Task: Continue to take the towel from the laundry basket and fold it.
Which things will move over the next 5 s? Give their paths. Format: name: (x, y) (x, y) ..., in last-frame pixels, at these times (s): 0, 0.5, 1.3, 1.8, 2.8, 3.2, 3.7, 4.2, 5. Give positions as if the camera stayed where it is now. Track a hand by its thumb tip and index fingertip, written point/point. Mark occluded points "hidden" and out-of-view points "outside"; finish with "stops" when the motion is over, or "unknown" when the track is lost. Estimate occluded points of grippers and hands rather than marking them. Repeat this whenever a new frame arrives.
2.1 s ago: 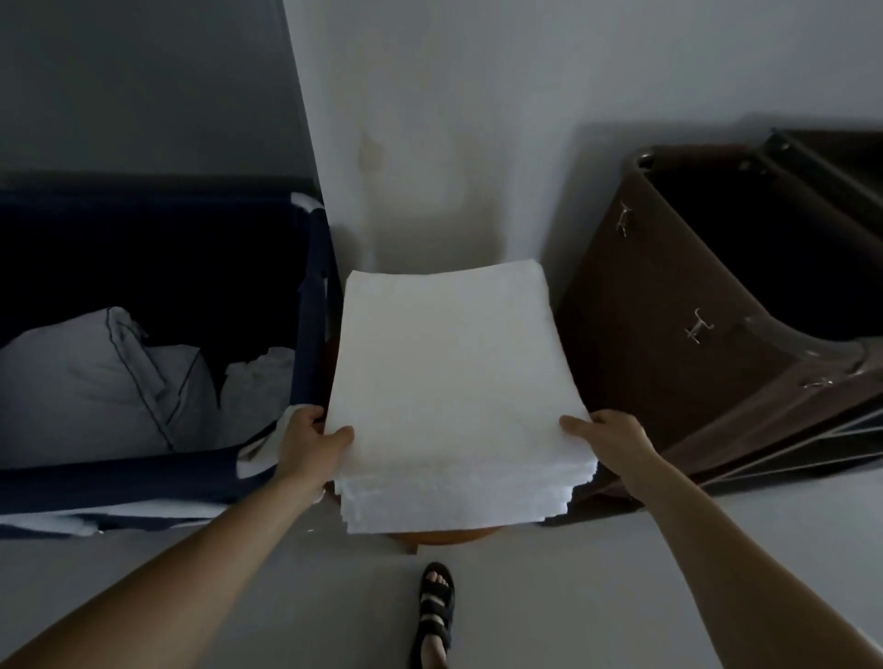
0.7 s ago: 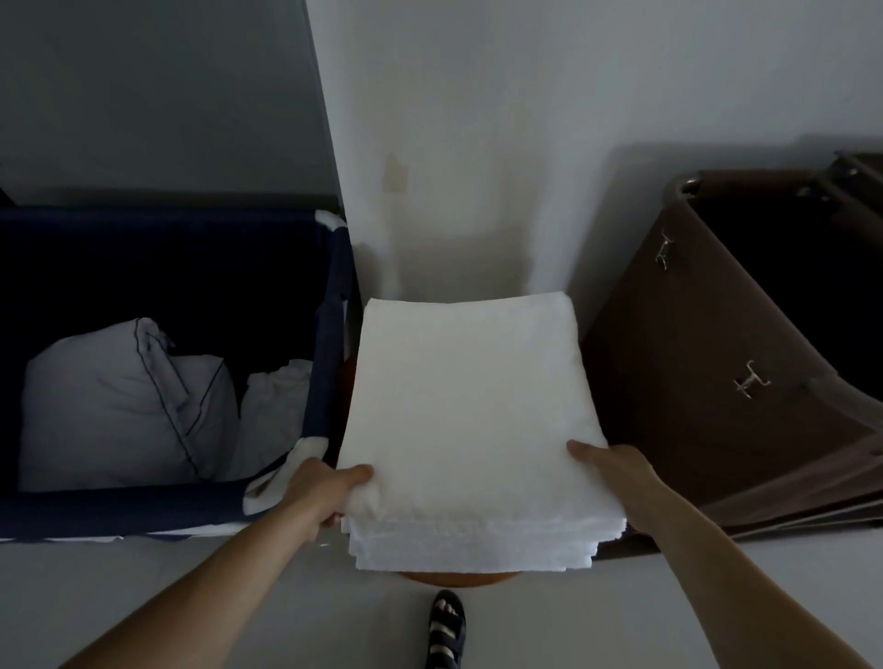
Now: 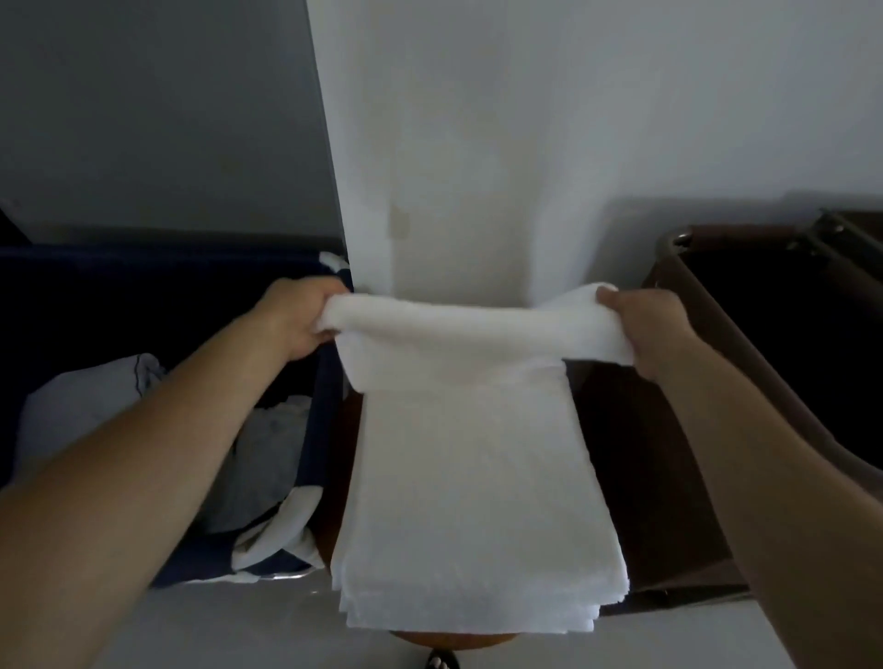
white towel: (469, 338) (477, 424) (479, 451) (484, 438) stops
white towel: (262, 462) (262, 462) (262, 462) (262, 462) (262, 462) (262, 462) (280, 475) (244, 423) (137, 351)
left hand: (350, 311)/(355, 303) (350, 446)/(338, 425) (380, 524)/(352, 491) (448, 536)/(424, 478) (207, 383)/(194, 364) (224, 425)/(221, 414) (251, 446)/(248, 438) (233, 452)/(229, 403) (168, 246)/(158, 244)
right hand: (590, 300)/(600, 314) (604, 414)/(609, 413) (596, 500)/(615, 487) (532, 522)/(550, 475) (228, 390)/(243, 354) (263, 449)/(283, 422) (292, 472)/(302, 450) (242, 431)/(243, 430) (157, 311)/(190, 253)

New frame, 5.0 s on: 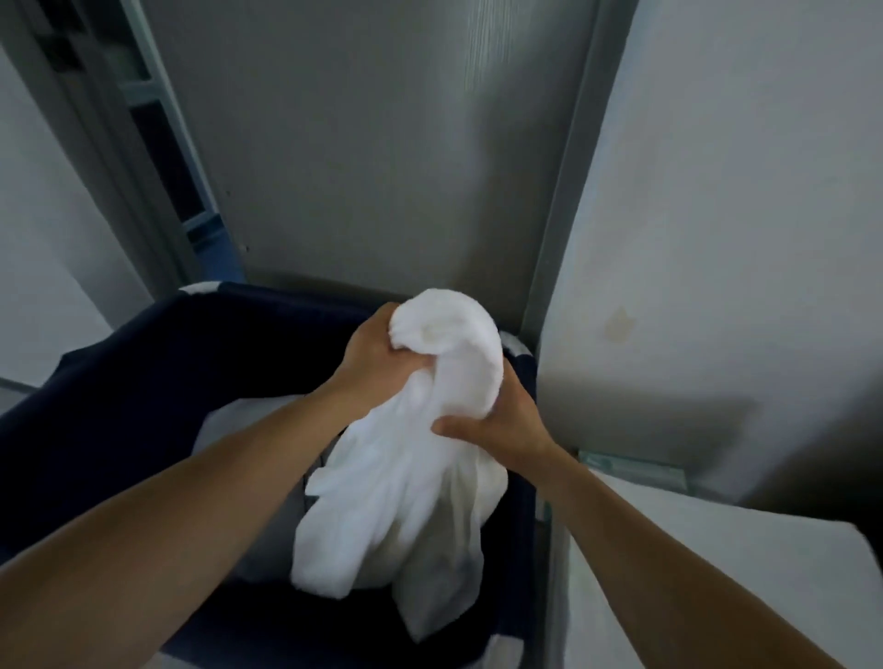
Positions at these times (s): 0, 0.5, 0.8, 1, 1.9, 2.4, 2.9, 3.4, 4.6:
white towel: (410, 462) (625, 377) outside outside outside outside outside outside outside
left hand: (437, 343)/(425, 338) (662, 165)/(667, 117) outside outside outside/(705, 553) (849, 652)/(817, 582) outside outside outside
right hand: (429, 417)/(459, 355) (683, 208)/(695, 184) outside outside (872, 594)/(868, 569) outside outside outside outside

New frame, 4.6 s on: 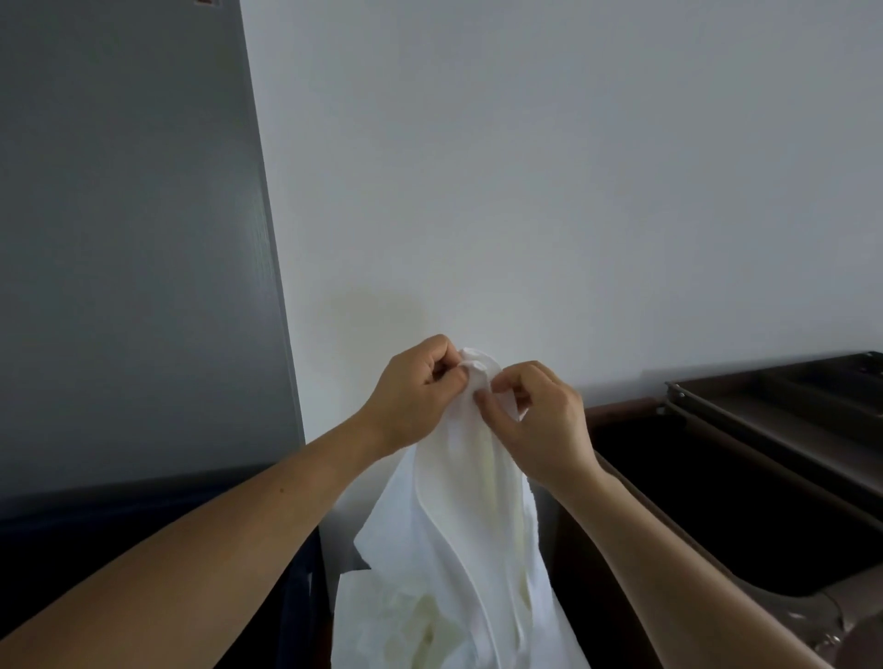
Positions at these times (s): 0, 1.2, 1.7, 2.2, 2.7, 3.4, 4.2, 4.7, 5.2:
white towel: (469, 531) (463, 552) (446, 508) (420, 481) (426, 509) (397, 554) (454, 541) (445, 540) (470, 572)
left hand: (463, 366)/(452, 381) (480, 390)/(495, 394) (388, 284)/(392, 280) (278, 260)/(281, 259) (285, 303)/(291, 304) (318, 294)/(335, 296) (298, 336)/(309, 344) (309, 326)/(316, 330) (453, 406)/(479, 396)
right hand: (478, 396)/(492, 394) (482, 393)/(498, 405) (495, 439)/(523, 465) (557, 370)/(552, 382) (567, 428)/(581, 443) (512, 577)/(534, 591) (608, 474)/(610, 468) (598, 494)/(597, 487) (506, 429)/(517, 440)

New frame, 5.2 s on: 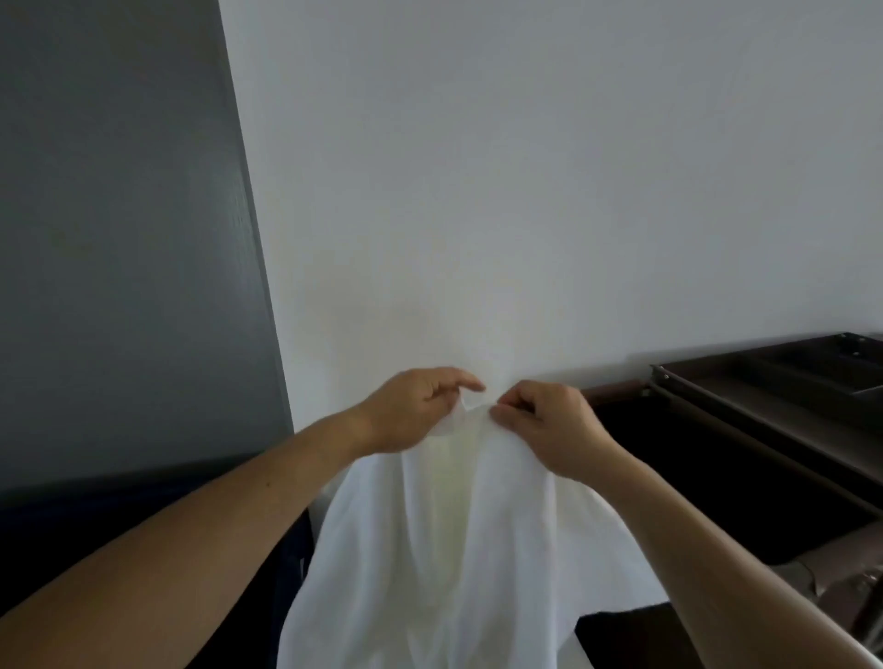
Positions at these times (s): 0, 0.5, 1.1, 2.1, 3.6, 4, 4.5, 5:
white towel: (462, 552) (436, 551) (430, 544) (451, 585) (379, 521) (371, 522) (374, 521) (387, 411)
left hand: (444, 389)/(470, 379) (427, 392)/(416, 403) (373, 365)/(364, 380) (409, 417)/(409, 433) (333, 335)/(350, 327) (305, 330)/(326, 324) (276, 324)/(293, 316) (88, 163)/(92, 164)
right hand: (497, 412)/(508, 422) (512, 474)/(503, 474) (585, 490)/(575, 461) (531, 458)/(526, 467) (441, 487)/(431, 428) (457, 519)/(461, 474) (485, 479)/(482, 481) (530, 196)/(540, 201)

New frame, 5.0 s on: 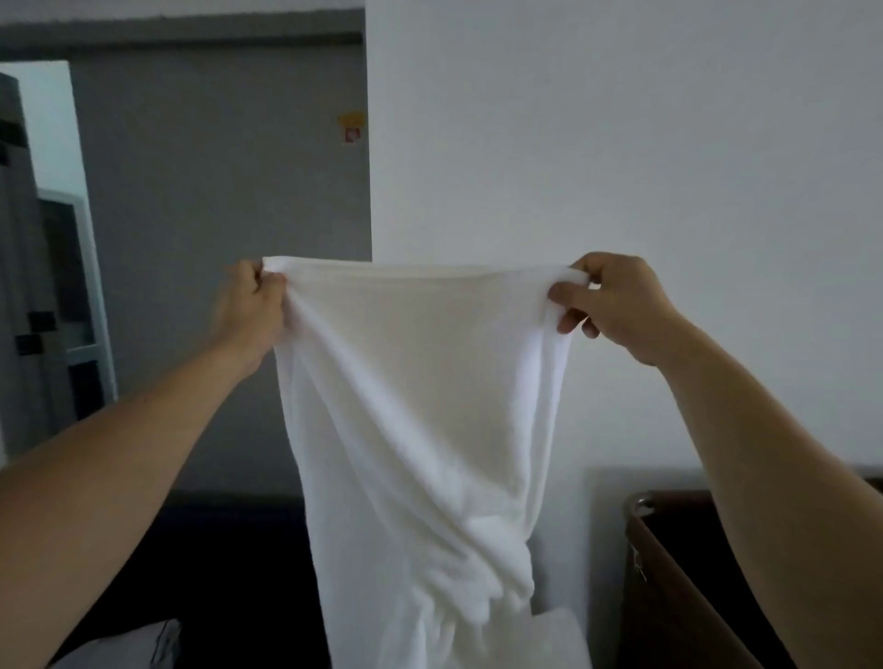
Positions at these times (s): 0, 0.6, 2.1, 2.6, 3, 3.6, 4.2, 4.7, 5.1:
white towel: (428, 462) outside hidden hidden outside (428, 399) outside outside outside
left hand: (274, 281)/(276, 279) (35, 262)/(68, 287) outside outside (170, 308)/(167, 321) (161, 185)/(164, 186) outside outside outside
right hand: (553, 304)/(560, 308) (669, 193)/(691, 195) unknown

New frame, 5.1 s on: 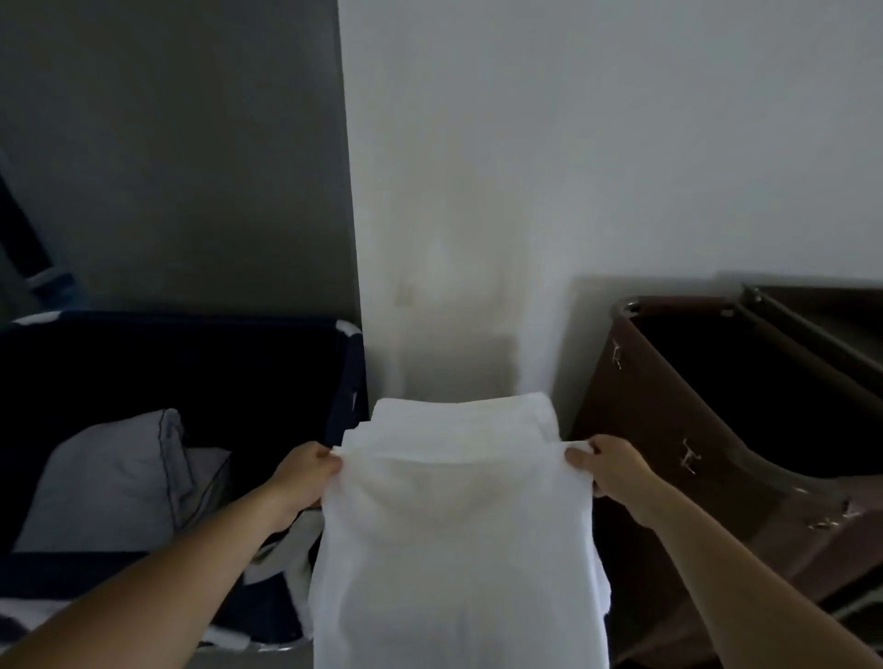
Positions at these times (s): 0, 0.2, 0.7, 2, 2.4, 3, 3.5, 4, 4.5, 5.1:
white towel: (459, 552) (460, 544) (455, 505) (453, 531) (451, 530) (456, 535) (453, 474) (467, 265) (472, 489) (466, 482)
left hand: (334, 458)/(338, 465) (355, 461)/(353, 470) (345, 421)/(344, 427) (366, 474)/(355, 465) (339, 570)/(334, 579) (355, 561)/(343, 581) (350, 489)/(349, 499) (364, 231)/(367, 231) (369, 518)/(366, 529) (353, 503)/(347, 513)
right hand: (568, 451)/(574, 460) (555, 463)/(558, 471) (530, 417)/(533, 420) (532, 489)/(559, 474) (556, 568)/(585, 565) (554, 568)/(558, 594) (556, 500)/(566, 502) (584, 230)/(593, 234) (571, 529)/(581, 529) (568, 503)/(581, 519)

